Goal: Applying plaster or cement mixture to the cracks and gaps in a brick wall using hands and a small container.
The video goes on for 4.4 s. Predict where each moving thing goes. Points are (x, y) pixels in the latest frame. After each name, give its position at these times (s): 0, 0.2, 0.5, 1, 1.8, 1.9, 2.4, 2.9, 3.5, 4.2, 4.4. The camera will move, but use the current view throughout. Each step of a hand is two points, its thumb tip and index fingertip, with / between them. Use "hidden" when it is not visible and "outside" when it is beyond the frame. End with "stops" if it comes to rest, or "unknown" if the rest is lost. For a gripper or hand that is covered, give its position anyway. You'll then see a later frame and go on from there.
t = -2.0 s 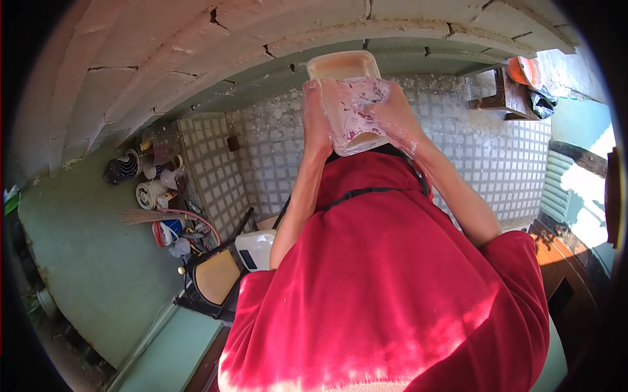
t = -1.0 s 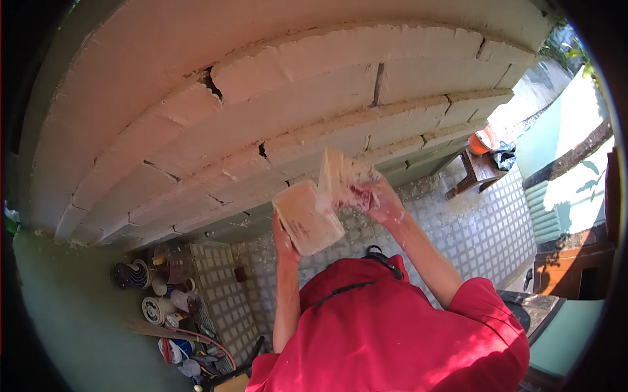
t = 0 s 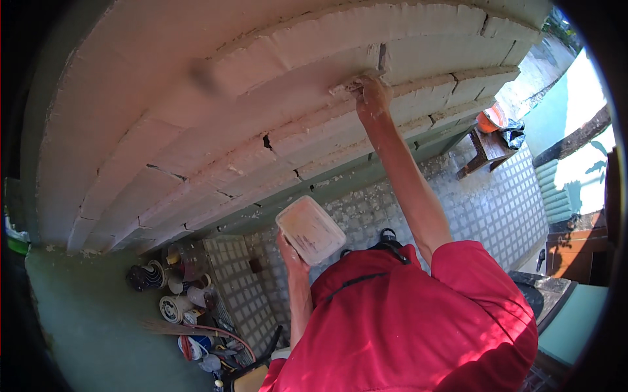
white rectangular plastic container: (311, 230) (312, 228) (314, 231) (312, 234) (307, 242) (305, 243) (299, 244) (305, 250) (310, 250) (302, 252) (300, 253)
plaster-covered flat scraper: (353, 84) (358, 58) (366, 105) (349, 69) (343, 75) (334, 73) (343, 90) (352, 89) (346, 69) (363, 79) (357, 79)
left hand: (281, 227)/(292, 216) (284, 225)/(296, 214) (284, 229)/(296, 218) (284, 231)/(295, 220) (279, 238)/(290, 227) (278, 241)/(288, 230) (272, 243)/(281, 232) (278, 248)/(288, 236) (283, 249)/(293, 237) (275, 253)/(285, 240) (273, 253)/(283, 240)
right hand: (359, 77)/(360, 75) (368, 61)/(369, 59) (365, 102)/(365, 100) (357, 80)/(356, 75) (352, 97)/(345, 78) (342, 97)/(333, 79) (348, 111)/(339, 95) (353, 110)/(344, 92) (351, 100)/(341, 81) (363, 97)/(362, 88) (354, 103)/(353, 92)

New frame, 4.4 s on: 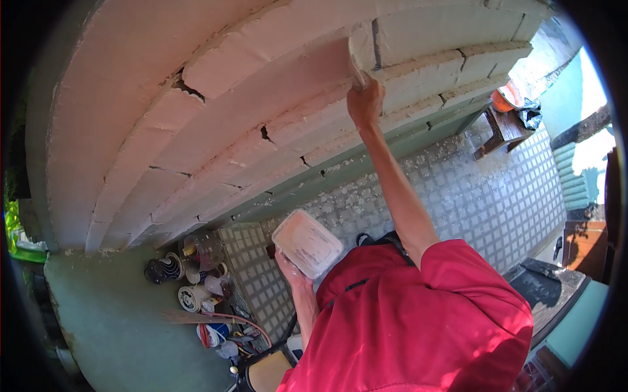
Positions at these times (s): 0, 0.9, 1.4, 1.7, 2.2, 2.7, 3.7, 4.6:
white rectangular plastic container: (307, 243) (309, 236) (305, 237) (305, 237) (306, 233) (312, 222) (303, 226) (301, 247)
plaster-covered flat scraper: (356, 61) (316, 74) (309, 75) (360, 61) (363, 59) (358, 63) (331, 70) (301, 59)
left hand: (279, 244)/(289, 231) (280, 233)/(292, 222) (276, 237)/(287, 226) (276, 236)/(286, 224) (277, 233)/(288, 221) (282, 221)/(293, 208) (274, 227)/(284, 214) (271, 245)/(283, 233)
right hand: (354, 86)/(353, 74) (334, 92)/(326, 74) (324, 97)/(315, 77) (365, 87)/(357, 61) (374, 83)/(366, 62) (376, 84)/(357, 63) (342, 92)/(340, 76) (312, 76)/(291, 61)

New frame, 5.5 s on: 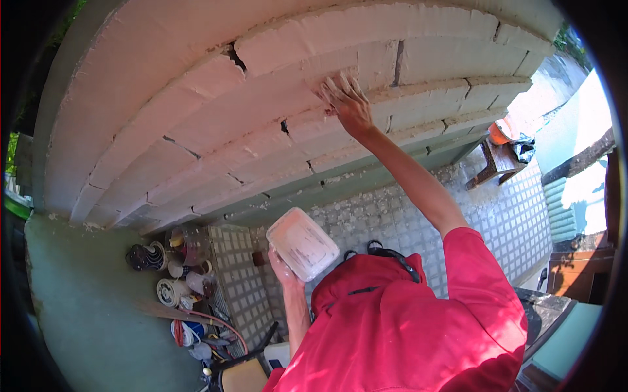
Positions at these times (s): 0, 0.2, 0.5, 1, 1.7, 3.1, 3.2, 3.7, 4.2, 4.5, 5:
white rectangular plastic container: (302, 244) (309, 246) (314, 249) (283, 249) (288, 241) (284, 236) (284, 235) (284, 238) (278, 252) stops
plaster-covered flat scraper: (336, 85) (342, 98) (323, 73) (319, 79) (313, 87) (328, 79) (327, 74) (328, 77) (331, 90) (313, 90) (320, 82)
left hand: (273, 243)/(284, 231) (278, 247)/(289, 234) (283, 249)/(295, 235) (255, 249)/(266, 235) (259, 239)/(270, 227) unknown
right hand: (331, 105)/(323, 85) (339, 117)/(329, 97) (319, 96)/(312, 74) unknown

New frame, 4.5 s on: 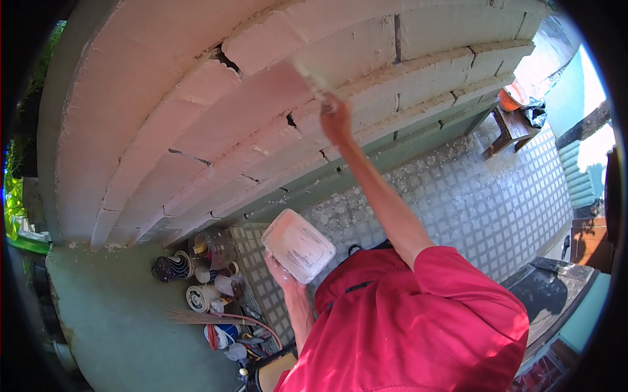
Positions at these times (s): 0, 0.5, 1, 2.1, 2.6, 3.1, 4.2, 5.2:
white rectangular plastic container: (298, 246) (301, 250) (303, 250) (297, 249) (305, 239) (299, 240) (305, 240) (281, 257)
plaster-covered flat scraper: (312, 78) (318, 69) (364, 53) (378, 55) (368, 54) (319, 81) (319, 76) (329, 63)
left hand: (269, 249)/(278, 235) (272, 252)/(282, 238) (272, 253)/(282, 238) (269, 252)/(278, 237) (276, 244)/(286, 230) (270, 242)/(280, 228) (274, 243)/(286, 229) (254, 260)/(264, 246)
right hand: (327, 103)/(323, 94) (322, 90)/(314, 77) (360, 79)/(355, 68) (388, 70)/(384, 61) (380, 72)/(369, 51) (339, 99)/(327, 75) (331, 96)/(319, 75) (331, 82)/(324, 57)

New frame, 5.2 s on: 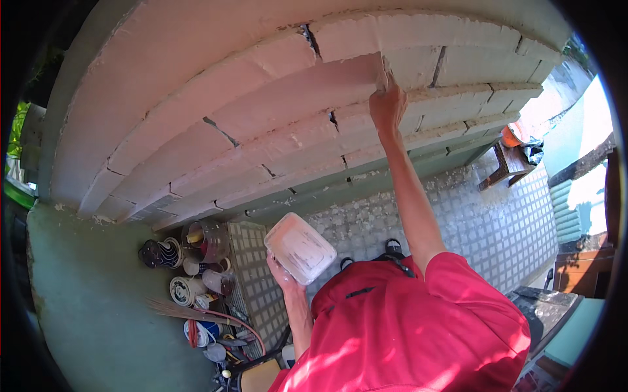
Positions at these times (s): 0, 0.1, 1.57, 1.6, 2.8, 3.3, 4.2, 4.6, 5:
plaster-covered flat scraper: (384, 73) (372, 72) (345, 101) (346, 100) (349, 98) (333, 73) (339, 74) (362, 94) (373, 87)
right hand: (382, 89)/(380, 66) (372, 90)/(370, 70) (353, 90)/(350, 92) (351, 87)/(348, 90) (355, 115)/(353, 99) (337, 93)/(325, 73) (336, 96)/(327, 78) (365, 115)/(361, 98) (371, 104)/(372, 93)

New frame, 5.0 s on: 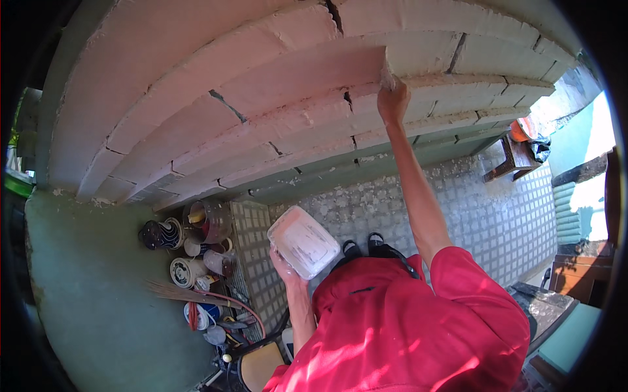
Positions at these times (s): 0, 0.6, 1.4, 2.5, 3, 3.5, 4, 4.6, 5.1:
white rectangular plastic container: (303, 242) (304, 230) (292, 232) (300, 242) (301, 247) (267, 240) (262, 243) (268, 245) (266, 240)
plaster-covered flat scraper: (388, 69) (355, 75) (384, 58) (332, 76) (335, 120) (322, 100) (318, 72) (322, 95) (326, 99)
left hand: (275, 242)/(286, 229) (275, 227)/(287, 215) (263, 230)/(276, 218) (270, 244)/(281, 229) (272, 250)/(283, 234) (238, 242)/(250, 227) (232, 244)/(244, 229) (240, 248)/(251, 232) (239, 244)/(249, 227)
right hand: (385, 85)/(386, 75) (360, 97)/(357, 79) (382, 77)/(382, 52) (336, 97)/(333, 78) (355, 121)/(350, 121) (326, 97)/(324, 95) (324, 62)/(320, 61) (326, 85)/(324, 86) (331, 93)/(328, 94)

